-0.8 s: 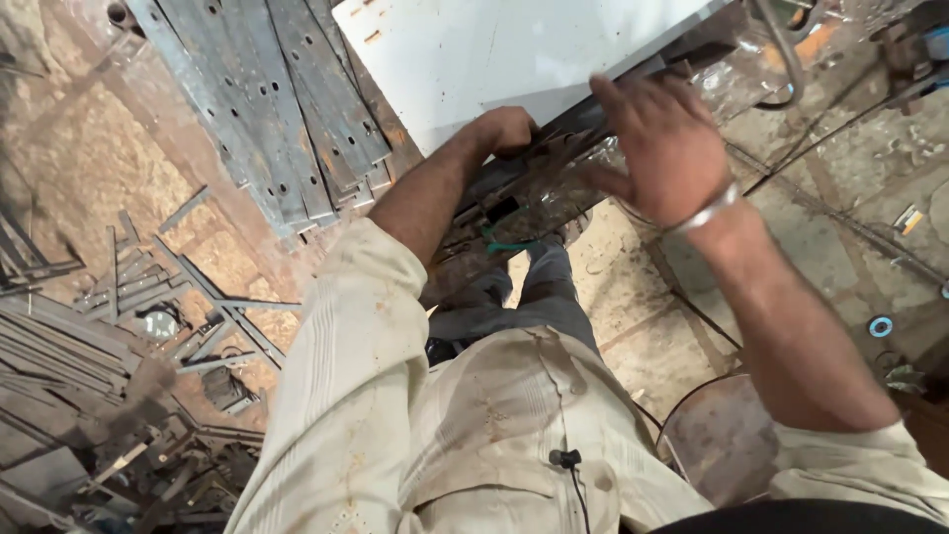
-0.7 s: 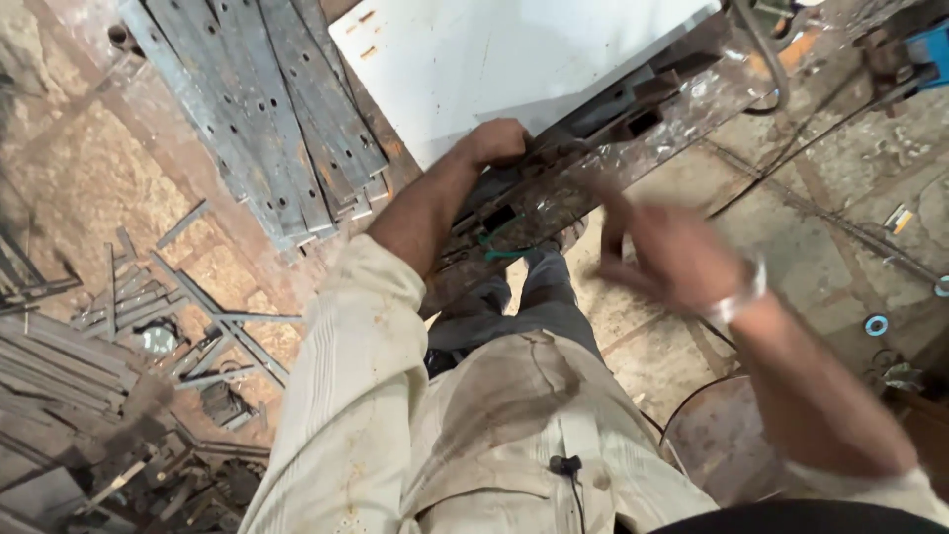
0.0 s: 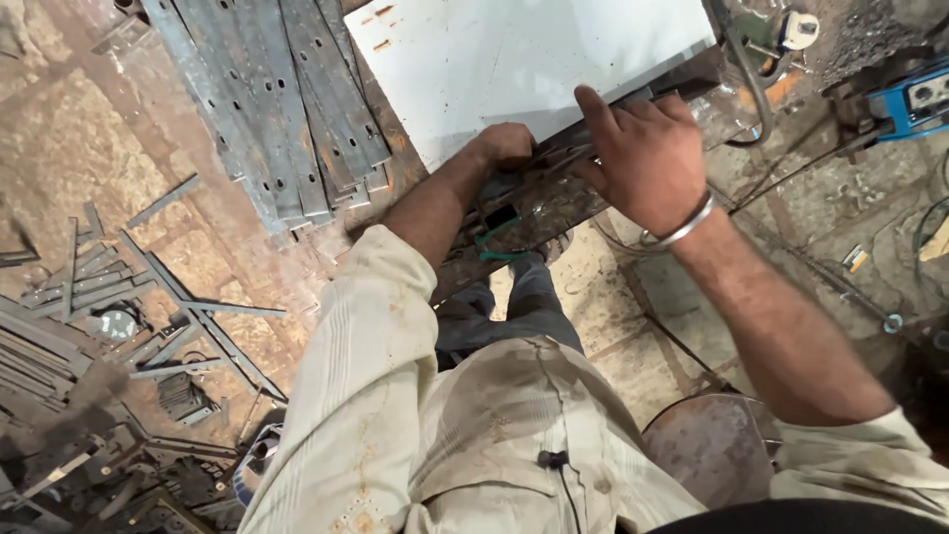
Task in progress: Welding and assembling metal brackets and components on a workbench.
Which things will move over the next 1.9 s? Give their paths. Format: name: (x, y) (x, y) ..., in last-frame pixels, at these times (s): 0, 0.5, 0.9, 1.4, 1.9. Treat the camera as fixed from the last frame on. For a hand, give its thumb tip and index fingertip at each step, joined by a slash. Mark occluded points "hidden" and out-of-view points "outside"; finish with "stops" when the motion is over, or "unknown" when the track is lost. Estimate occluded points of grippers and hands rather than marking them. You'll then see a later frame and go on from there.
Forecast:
short dark metal pin: hidden (565, 131) (547, 140) (571, 113) (568, 125)
left hand: (531, 166)/(533, 159) (530, 166)/(532, 159) (513, 168)/(529, 157) (499, 151)/(495, 137) (496, 241)/(476, 221)
right hand: (570, 171)/(580, 94) (564, 143)/(612, 108) (542, 159)/(521, 128) (552, 127)/(562, 107) (546, 134)/(554, 114)

